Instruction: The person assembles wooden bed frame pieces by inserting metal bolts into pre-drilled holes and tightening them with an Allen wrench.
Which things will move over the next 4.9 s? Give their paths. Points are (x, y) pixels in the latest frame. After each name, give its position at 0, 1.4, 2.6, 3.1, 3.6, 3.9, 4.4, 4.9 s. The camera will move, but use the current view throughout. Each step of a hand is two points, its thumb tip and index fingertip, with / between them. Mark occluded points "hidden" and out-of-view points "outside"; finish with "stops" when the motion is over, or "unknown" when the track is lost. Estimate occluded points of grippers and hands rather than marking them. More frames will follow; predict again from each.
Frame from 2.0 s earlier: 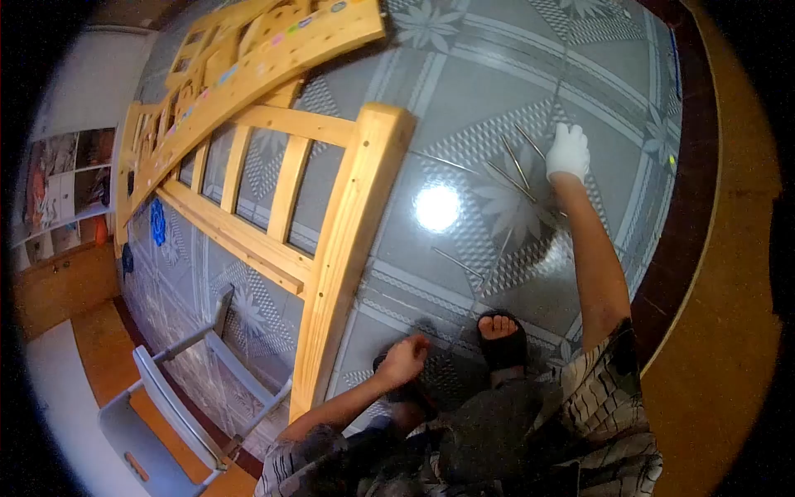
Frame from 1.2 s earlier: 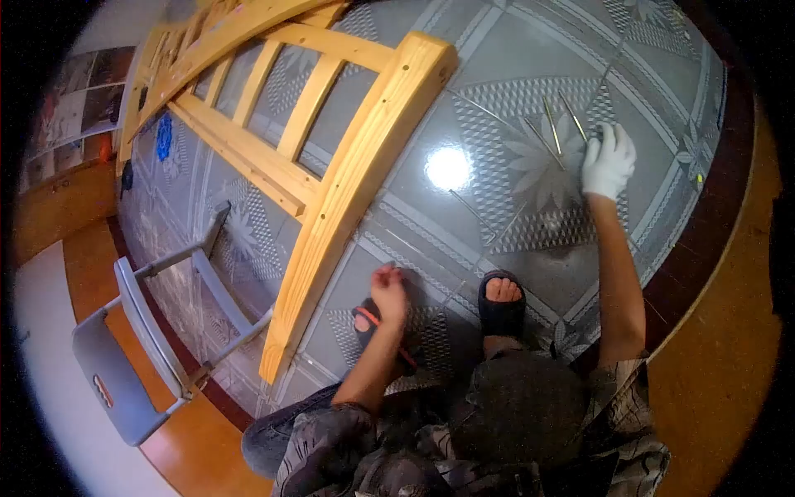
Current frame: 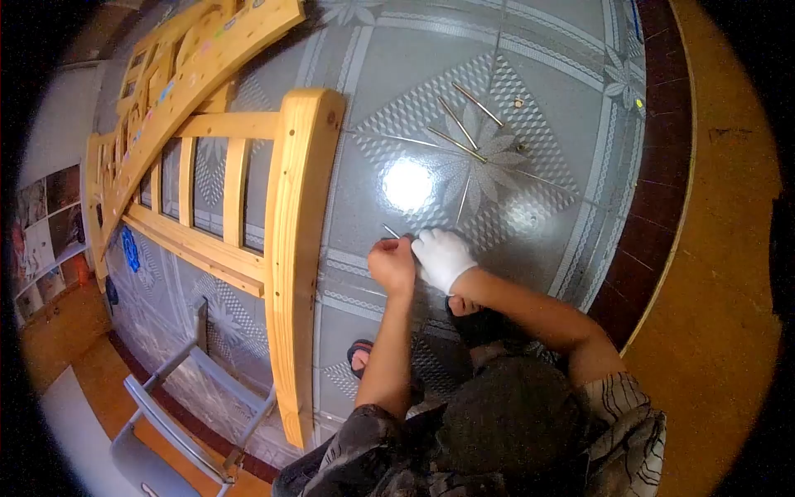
metal Allen wrench: (409, 239) (350, 124) (363, 128) stops
left hand: (402, 237)/(396, 245) (356, 123)/(363, 119) stops
right hand: (419, 259)/(421, 250) (378, 123)/(384, 127) (389, 124)/(390, 140) (395, 123)/(389, 149) (401, 123)/(385, 164) (389, 134)/(390, 150) (386, 125)/(390, 149) (390, 146)/(405, 140)

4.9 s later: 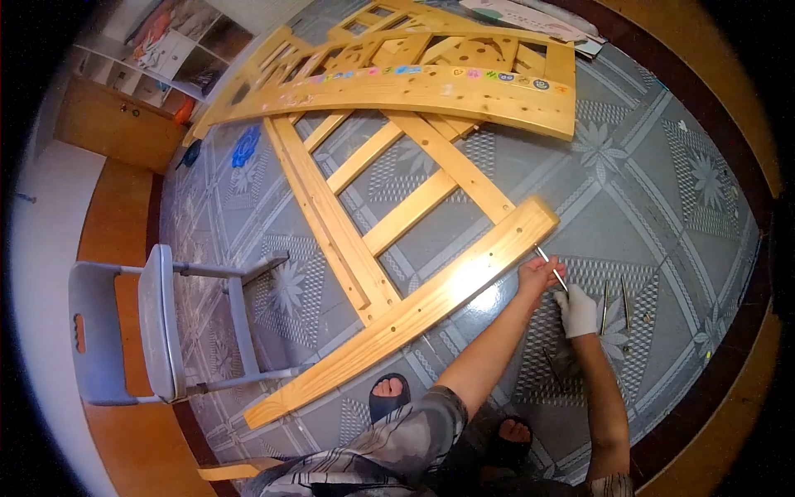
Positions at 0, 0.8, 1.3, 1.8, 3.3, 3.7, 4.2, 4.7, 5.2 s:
right hand: (560, 292)/(571, 295) (570, 284)/(564, 291) (572, 283)/(562, 301) (574, 288)/(552, 304) (558, 301)/(559, 305) (571, 296)/(574, 298) (574, 286)/(580, 287) (574, 285)/(568, 297) (581, 284)/(565, 306)

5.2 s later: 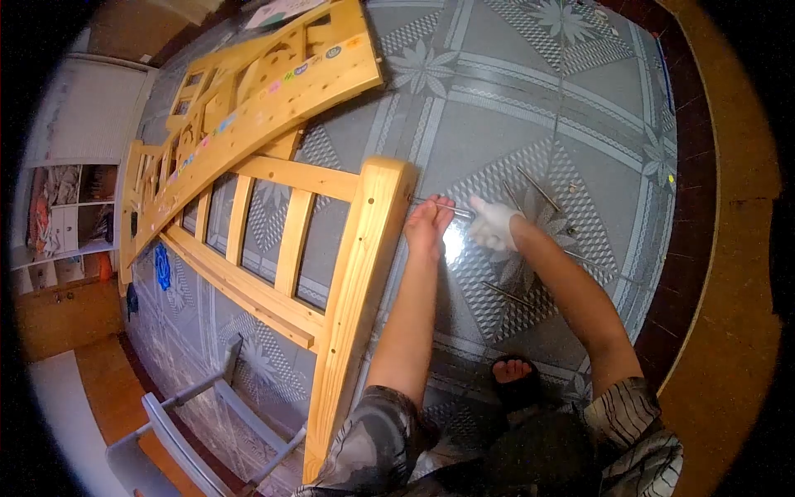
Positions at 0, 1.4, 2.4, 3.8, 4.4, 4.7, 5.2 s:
right hand: (472, 203)/(474, 232) (469, 215)/(469, 204) (468, 211)/(461, 232) (477, 200)/(469, 229) (472, 215)/(479, 211) (475, 210)/(471, 226) (472, 213)/(472, 220)

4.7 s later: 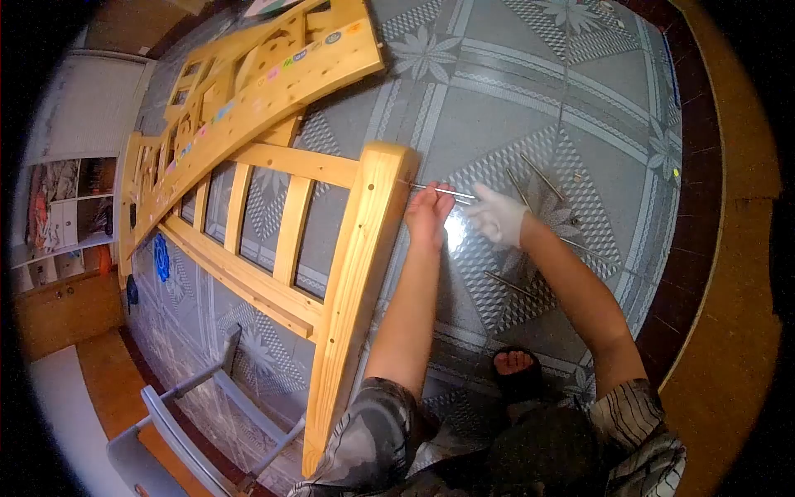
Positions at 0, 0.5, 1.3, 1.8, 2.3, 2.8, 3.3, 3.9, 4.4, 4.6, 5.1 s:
right hand: (478, 198)/(474, 214) (475, 201)/(474, 208) (464, 215)/(474, 205) (466, 216)/(481, 213) (474, 200)/(475, 218) (473, 199)/(488, 196) (470, 206)/(479, 206) (466, 214)/(472, 220) (472, 206)/(480, 228) (474, 197)/(469, 219) (468, 195)/(474, 213)

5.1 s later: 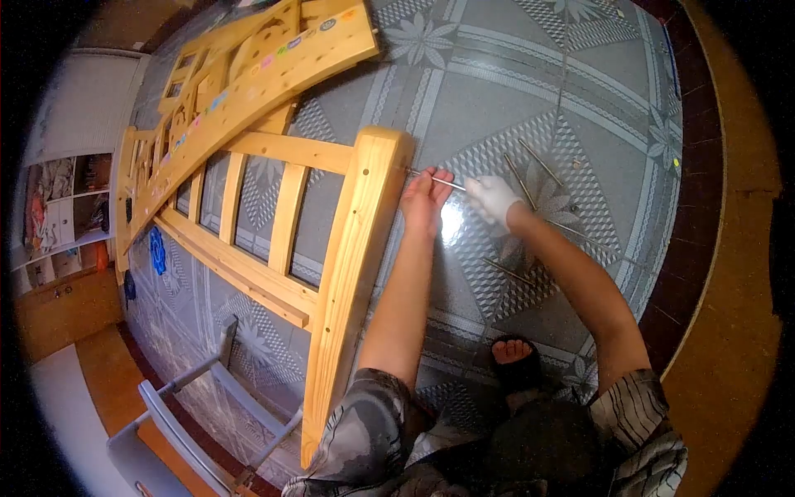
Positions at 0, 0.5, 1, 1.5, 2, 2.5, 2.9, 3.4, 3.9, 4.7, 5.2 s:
left hand: (426, 174)/(434, 170) (414, 167)/(423, 165) (408, 167)/(417, 164) (413, 169)/(420, 164) (413, 169)/(421, 164) (408, 166)/(418, 161) (409, 166)/(418, 163) (421, 175)/(424, 165) stops
right hand: (465, 180)/(471, 198) (467, 185)/(483, 185) (468, 182)/(468, 198) (461, 193)/(464, 220) (469, 177)/(471, 197) (469, 178)/(476, 198) (460, 193)/(469, 193) (450, 201)/(447, 212) (451, 178)/(451, 187) (463, 209)/(471, 207) (453, 218)/(466, 196)

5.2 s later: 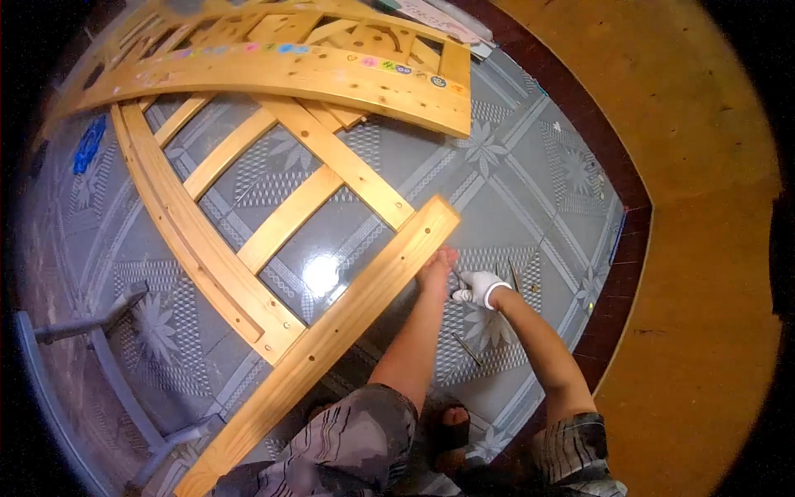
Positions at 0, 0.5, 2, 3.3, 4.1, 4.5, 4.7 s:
right hand: (455, 295)/(465, 282) (463, 277)/(473, 276) (469, 278)/(471, 288) (477, 271)/(472, 294) (479, 281)/(473, 286) (475, 277)/(471, 281) (472, 284)/(472, 279)

